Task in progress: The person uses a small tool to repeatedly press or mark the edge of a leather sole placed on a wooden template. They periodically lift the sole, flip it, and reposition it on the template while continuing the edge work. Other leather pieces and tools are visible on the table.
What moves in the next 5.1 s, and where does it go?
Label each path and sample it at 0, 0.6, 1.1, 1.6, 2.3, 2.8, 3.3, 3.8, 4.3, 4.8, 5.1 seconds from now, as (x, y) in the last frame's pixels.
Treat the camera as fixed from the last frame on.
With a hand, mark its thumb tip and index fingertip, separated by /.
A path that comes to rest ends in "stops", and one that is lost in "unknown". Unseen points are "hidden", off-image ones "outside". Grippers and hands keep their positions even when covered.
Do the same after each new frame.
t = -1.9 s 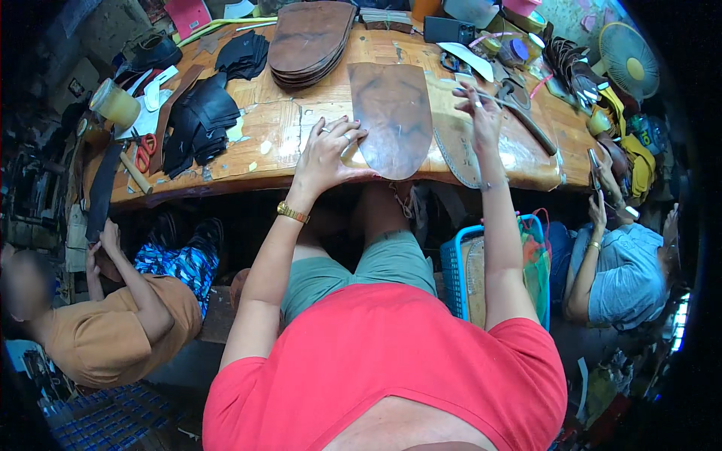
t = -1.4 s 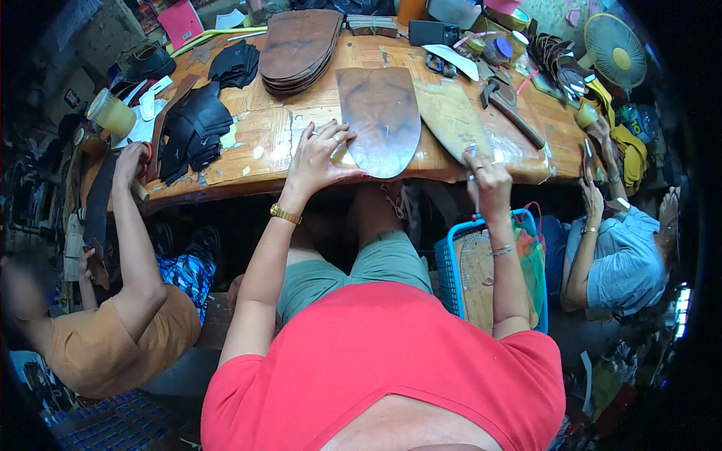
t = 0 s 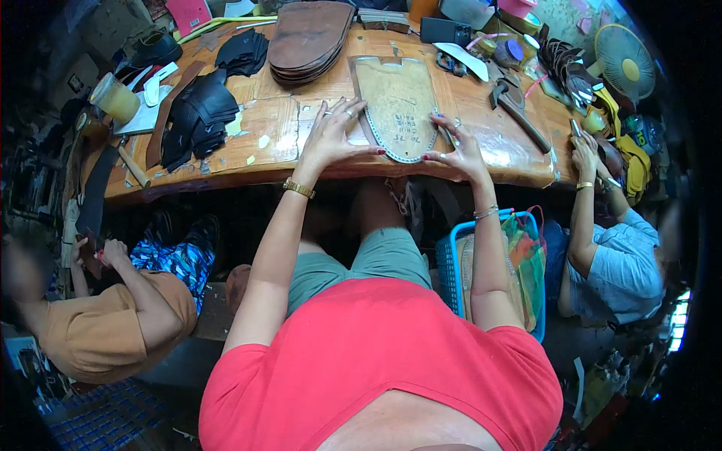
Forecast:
left hand: (376, 153)/(364, 102) (377, 153)/(364, 97) (372, 157)/(364, 109) (379, 157)/(367, 110) (381, 157)/(365, 109) (381, 157)/(366, 110) (382, 158)/(366, 110) (380, 157)/(365, 110) (382, 157)/(365, 111) (382, 148)/(365, 112) (382, 120)/(366, 109)

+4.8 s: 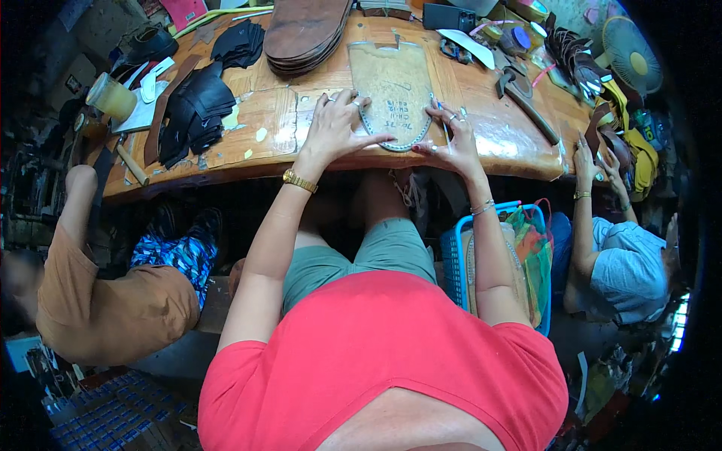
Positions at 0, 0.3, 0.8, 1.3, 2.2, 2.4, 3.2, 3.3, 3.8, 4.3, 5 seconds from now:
tan cardboard pattern template: (391, 95) (395, 94) (400, 97) (401, 102) (400, 112) (400, 112) (399, 109) stops
thin silver marking pen: (444, 126) (444, 126) (442, 124) (439, 46) (367, 23) (363, 24) (384, 24) (384, 23) (387, 28) (408, 28) (405, 34)
left hand: (384, 138)/(366, 101) (384, 109)/(367, 98) (380, 110)/(389, 66) (383, 113)/(406, 65) (383, 114)/(396, 69) (383, 115)/(392, 70) (385, 114)/(399, 68) (384, 114)/(398, 68) (383, 113)/(396, 67) (384, 114)/(407, 64) (384, 114)/(407, 66)
right hand: (417, 147)/(431, 112) (417, 147)/(430, 111) (417, 144)/(431, 111) (429, 41)/(422, 40) (356, 33)/(357, 36) (352, 35)/(355, 35) (377, 34)/(376, 35) (378, 34)/(377, 34) (380, 42)/(380, 40) (400, 42)/(401, 41) (401, 34)/(402, 35)

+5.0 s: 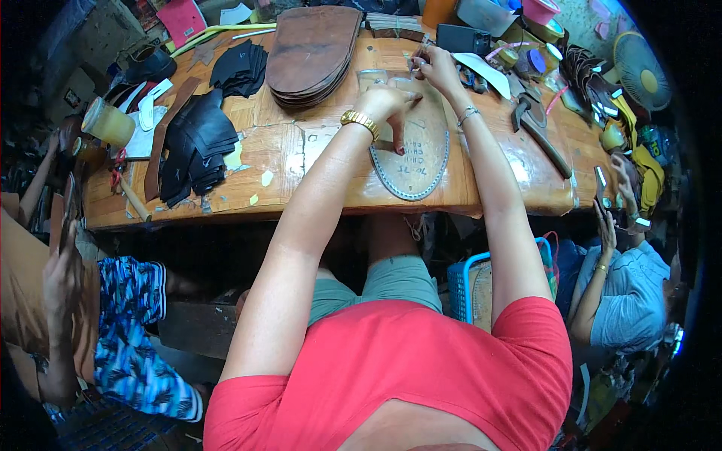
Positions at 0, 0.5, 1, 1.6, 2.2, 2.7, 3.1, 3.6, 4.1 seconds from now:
thin silver marking pen: (419, 58) (438, 50) (475, 97) (467, 120) (465, 128) (458, 133) (468, 134) (462, 141) (456, 149)
right hand: (414, 58)/(415, 58) (429, 61)/(431, 63) (463, 97)/(459, 104) (464, 113)/(460, 118) (461, 121)/(456, 126) (451, 131)/(452, 134) (455, 134)/(452, 141) (451, 141)/(449, 145) (446, 149)/(447, 152)

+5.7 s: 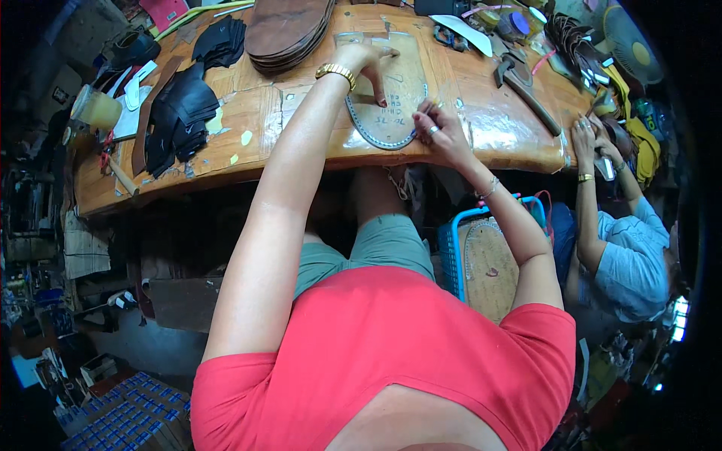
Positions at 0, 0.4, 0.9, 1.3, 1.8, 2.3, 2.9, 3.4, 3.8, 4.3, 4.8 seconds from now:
tan cardboard pattern template: (390, 91) (392, 91) (394, 90) (396, 90) (394, 87) (395, 89) (394, 85) (398, 78) (398, 76) stops
thin silver marking pen: (429, 112) (423, 118) (418, 117) (410, 120) (403, 118) (394, 125) (386, 116) (388, 107) (382, 104) (374, 98) (374, 92)
left hand: (378, 104)/(399, 52) (379, 103)/(398, 50) (380, 103)/(398, 52) (381, 103)/(400, 52) (379, 102)/(395, 51) (378, 102)/(398, 51) (373, 92)/(386, 51) (370, 87)/(385, 51) (369, 86)/(383, 51) stops
right hand: (417, 117)/(416, 123) (408, 124)/(411, 128) (405, 126)/(406, 129) (397, 130)/(401, 132) (396, 123)/(397, 127) (384, 134)/(389, 135) (376, 127)/(381, 126) (373, 116)/(378, 120) (369, 112)/(372, 114) (362, 111)/(367, 111) (361, 101)/(367, 106)

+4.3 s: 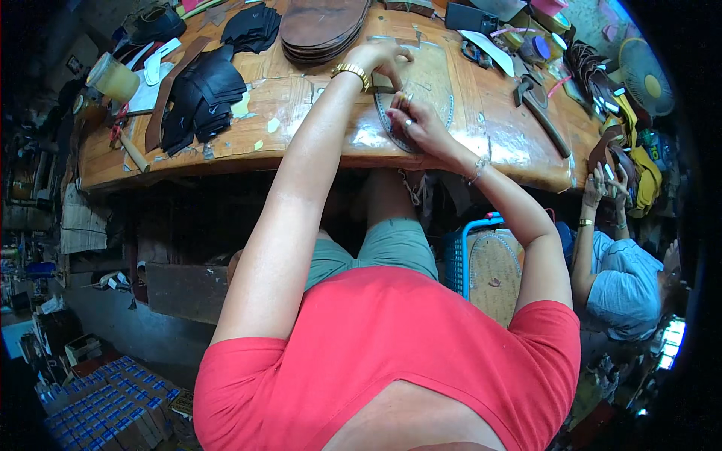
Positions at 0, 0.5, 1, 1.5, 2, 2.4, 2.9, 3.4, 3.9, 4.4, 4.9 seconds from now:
tan cardboard pattern template: (424, 83) (426, 81) (427, 78) (429, 77) (427, 77) stops
thin silver marking pen: (403, 103) (403, 97) (400, 90) (399, 86) (383, 72) (388, 72) (388, 70) (397, 79) (401, 76) (393, 78) (381, 71)
left hand: (393, 88)/(408, 58) (392, 87)/(409, 59) (391, 81)/(408, 58) (387, 78)/(407, 57) (392, 78)/(404, 58) (383, 75)/(401, 57) (387, 73)/(391, 58) (377, 108)/(378, 77) (384, 125)/(379, 75) (385, 124)/(376, 74) (385, 122)/(376, 66)
right hand: (391, 113)/(395, 114) (390, 104)/(395, 109) (386, 97)/(389, 100) (386, 94)/(388, 94) (376, 98)/(380, 93) (378, 95)/(383, 93) (379, 93)/(385, 92) (386, 84)/(385, 89) (387, 84)/(384, 82) (380, 82)/(381, 83) (374, 80)/(372, 75)

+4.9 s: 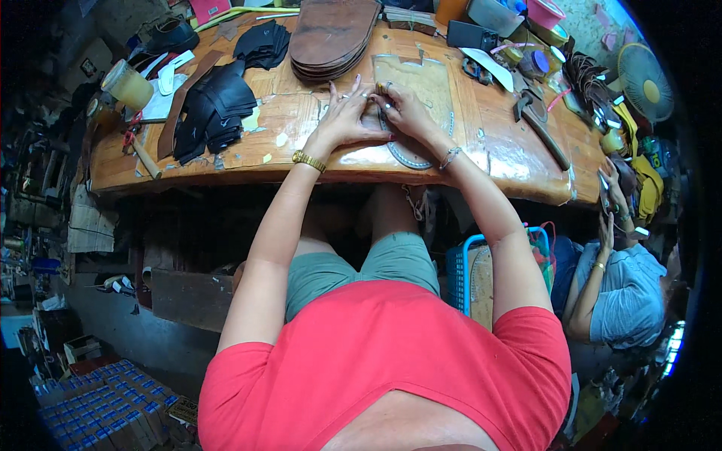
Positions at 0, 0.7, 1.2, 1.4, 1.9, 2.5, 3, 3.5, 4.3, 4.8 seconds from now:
tan cardboard pattern template: (426, 90) (428, 94) (417, 110) (414, 110) (458, 99) (494, 129) (500, 126) stops
brown rounded leather piece: hidden hidden hidden hidden (403, 114) (409, 110) (407, 88) (343, 10) (326, 31) (326, 31)
thin silver marking pen: (384, 90) (394, 87) (472, 93) (462, 105) (490, 116) (523, 132) (469, 132) (470, 153) (467, 126) (466, 122)
left hand: (388, 139)/(380, 85) (391, 142)/(377, 89) (392, 141)/(381, 84) (390, 139)/(380, 84) (386, 68)/(391, 57) (389, 98)/(367, 84) (387, 66)/(378, 58) outside (168, 234)/(144, 228) (283, 284)/(250, 276)
right hand: (377, 99)/(375, 94) (383, 91)/(384, 91) (471, 82)/(465, 80) (458, 100)/(452, 95) (489, 110)/(500, 96) (515, 125)/(521, 115) (460, 119)/(460, 111) (465, 126)/(463, 116) (454, 117)/(451, 113) (455, 118)/(452, 113)

